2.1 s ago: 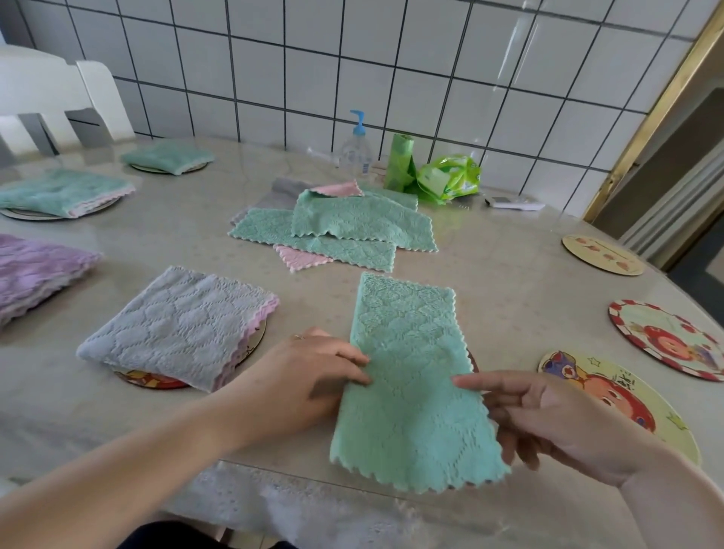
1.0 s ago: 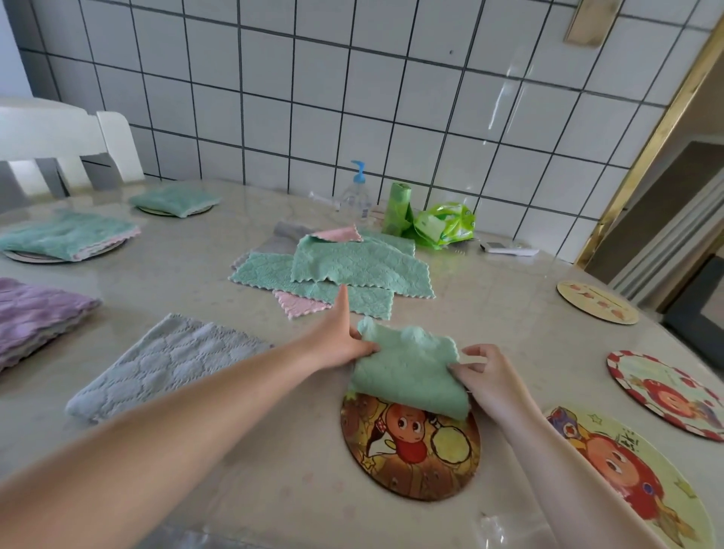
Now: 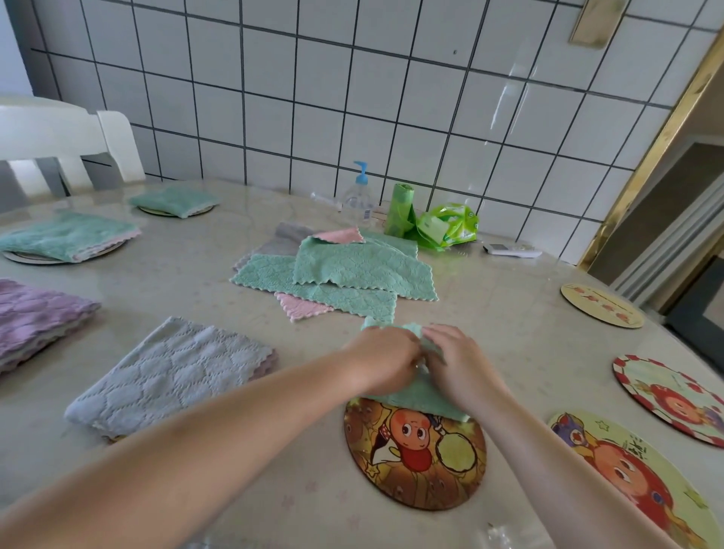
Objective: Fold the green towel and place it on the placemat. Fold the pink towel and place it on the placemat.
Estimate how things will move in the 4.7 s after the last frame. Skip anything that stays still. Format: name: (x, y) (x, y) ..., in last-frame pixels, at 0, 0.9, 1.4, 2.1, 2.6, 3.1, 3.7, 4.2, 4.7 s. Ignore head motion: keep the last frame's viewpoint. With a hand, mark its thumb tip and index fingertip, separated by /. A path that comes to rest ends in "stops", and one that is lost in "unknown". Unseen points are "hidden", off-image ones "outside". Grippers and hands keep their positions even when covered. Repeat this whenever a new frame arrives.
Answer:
green towel: (414, 376) (407, 375) (421, 375) (427, 440) (424, 437) (415, 433) (378, 352) stops
pink towel with green reverse side: (364, 261) (364, 261) (364, 261) (364, 261) (364, 261) (364, 261) (365, 261) (358, 247) (363, 170)
left hand: (413, 355)/(420, 351) (366, 344)/(367, 316) (388, 351)/(392, 318) (382, 405)/(389, 363) (412, 413)/(419, 373) (406, 424)/(405, 367) (330, 306)/(326, 283) (319, 261)/(324, 258) (281, 87)/(301, 89)
right hand: (427, 348)/(419, 323) (450, 375)/(452, 349) (449, 363)/(443, 341) (459, 427)/(453, 405) (416, 416)/(421, 366) (421, 421)/(428, 375) (360, 314)/(370, 291) (378, 278)/(393, 281) (427, 137)/(426, 143)

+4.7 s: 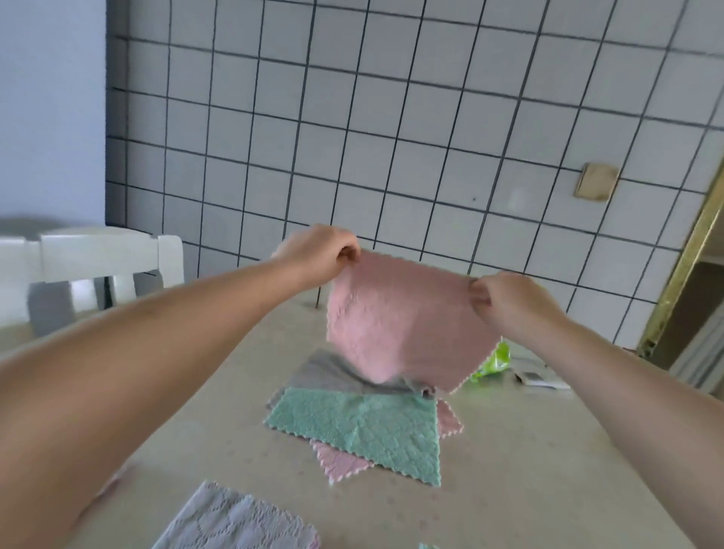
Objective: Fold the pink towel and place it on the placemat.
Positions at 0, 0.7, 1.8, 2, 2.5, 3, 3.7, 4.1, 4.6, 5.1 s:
pink towel with green reverse side: (409, 317) (397, 315) (373, 448) (373, 431) (370, 428) (371, 427) (372, 425) (373, 425) (375, 409) (382, 427)
left hand: (344, 252)/(360, 253) (303, 201)/(314, 214) (292, 408)/(284, 414) (299, 384)/(290, 390) (311, 377)/(302, 383) (324, 386)/(324, 385) (323, 379)/(314, 375) (317, 380)/(312, 376) (309, 360)/(305, 355) (314, 370)/(311, 365)
right hand: (475, 298)/(474, 301) (495, 245)/(492, 249) (457, 437)/(458, 446) (448, 418)/(452, 428) (427, 411)/(432, 413) (432, 407)/(433, 405) (438, 396)/(448, 396) (452, 405)/(455, 404) (467, 393)/(468, 394) (465, 398)/(465, 400)

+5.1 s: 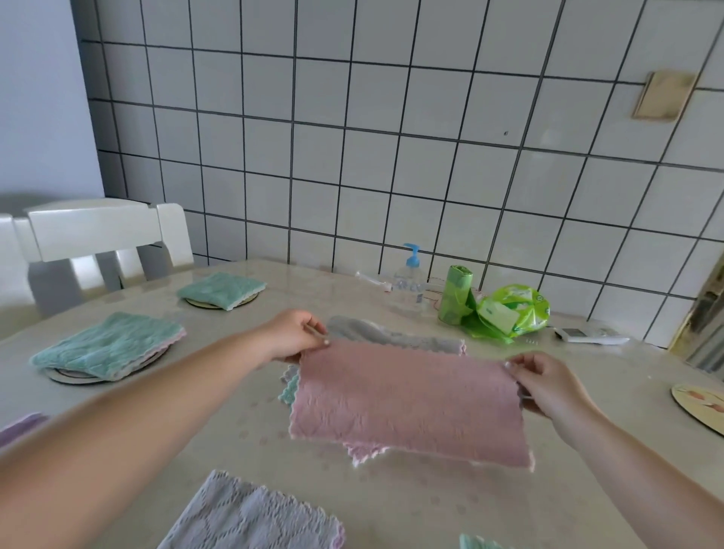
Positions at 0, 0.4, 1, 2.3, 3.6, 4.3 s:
pink towel with green reverse side: (409, 402) (402, 411) (400, 411) (391, 415) (431, 370) (607, 474)
left hand: (330, 342)/(326, 336) (340, 350)/(341, 346) (384, 409)/(373, 367) (354, 400)/(348, 367) (411, 373)/(435, 390) (566, 430)/(571, 426)
right hand: (504, 366)/(505, 368) (477, 371)/(476, 368) (425, 411)/(429, 375) (431, 427)/(422, 403) (453, 337)/(459, 333) (649, 447)/(639, 440)

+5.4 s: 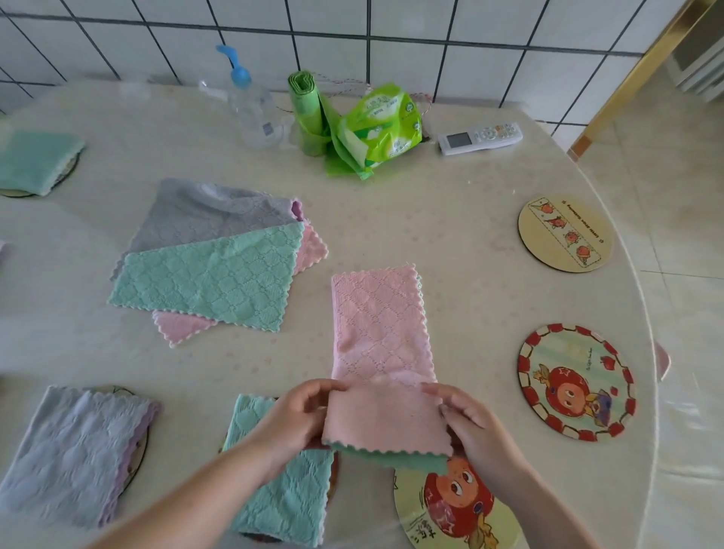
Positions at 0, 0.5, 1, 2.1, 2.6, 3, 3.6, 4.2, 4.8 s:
pink towel with green reverse side: (385, 374) (386, 316) (378, 316) (378, 315) (387, 331) (444, 466) (455, 492) (445, 485) (457, 472)
left hand: (339, 409)/(353, 391) (359, 316)/(350, 330) (344, 301)/(341, 312) (338, 312)/(316, 274) (356, 319)/(355, 323) (395, 451)/(387, 450) (418, 478)/(426, 473) (431, 538)/(449, 474) (278, 374)/(288, 357)
right hand: (443, 404)/(416, 390) (422, 326)/(420, 328) (409, 291)/(408, 288) (417, 316)/(427, 285) (420, 318)/(419, 313) (484, 464)/(480, 449) (506, 497)/(505, 474) (459, 507)/(473, 460) (344, 405)/(339, 374)

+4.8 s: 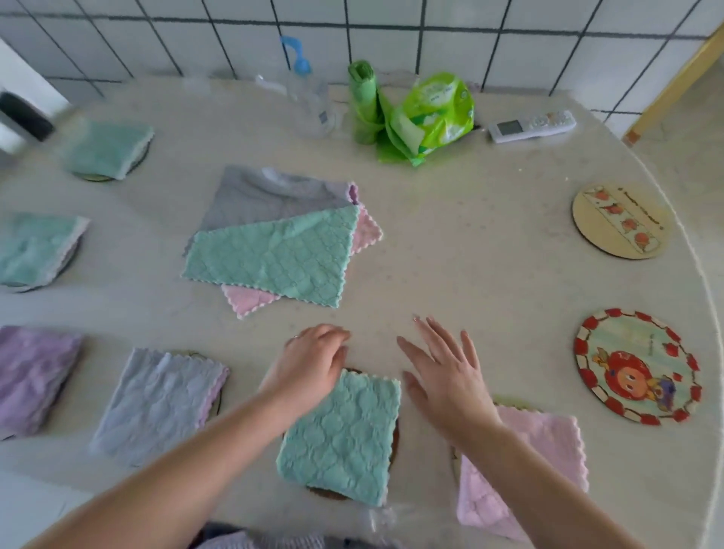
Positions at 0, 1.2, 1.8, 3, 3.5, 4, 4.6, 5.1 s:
pink towel with green reverse side: (281, 256) (300, 252) (357, 228) (473, 339) (460, 323) (452, 320) (456, 322) (457, 316)
left hand: (345, 341)/(351, 328) (246, 268)/(251, 256) (283, 173)/(267, 148) (391, 343)/(406, 340) (387, 290)/(380, 304) (382, 280)/(372, 284) (454, 325)/(438, 296) (459, 345)/(457, 335)
right hand: (408, 372)/(400, 345) (355, 266)/(349, 234) (505, 215)/(507, 174) (595, 389)/(587, 352) (551, 301)/(542, 277) (534, 297)/(528, 269) (476, 320)/(479, 292) (495, 299)/(488, 274)

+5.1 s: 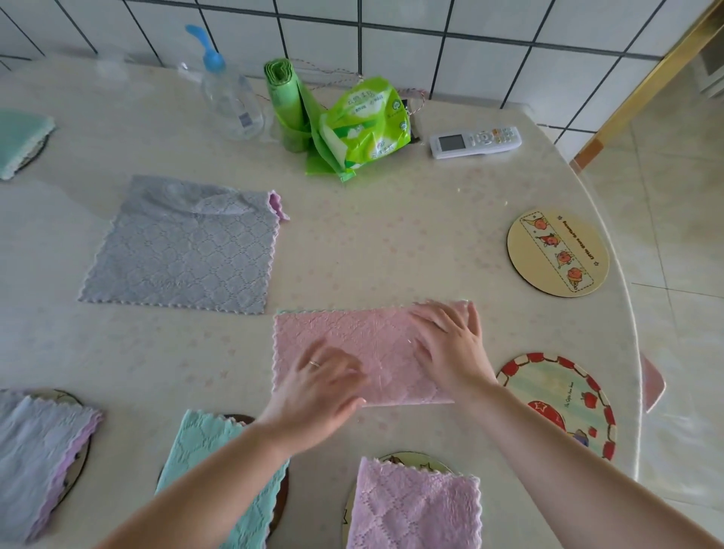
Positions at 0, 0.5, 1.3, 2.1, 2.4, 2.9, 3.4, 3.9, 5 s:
pink towel with green reverse side: (373, 354) (371, 353) (395, 330) (383, 340) (389, 323) (383, 320) (386, 322) (382, 321) (384, 316)
left hand: (361, 395)/(364, 381) (377, 404)/(379, 405) (347, 370)/(364, 365) (342, 359)/(345, 374) (348, 321)/(341, 339) (340, 319)/(343, 315) (352, 342)/(355, 312) (352, 342)/(344, 300) (380, 323)/(369, 298)
right hand: (411, 339)/(408, 310) (386, 309)/(374, 301) (428, 368)/(440, 339) (429, 383)/(428, 377) (421, 319)/(441, 335) (412, 298)/(430, 313) (424, 297)/(431, 297) (417, 288)/(420, 288) (402, 306)/(393, 277)

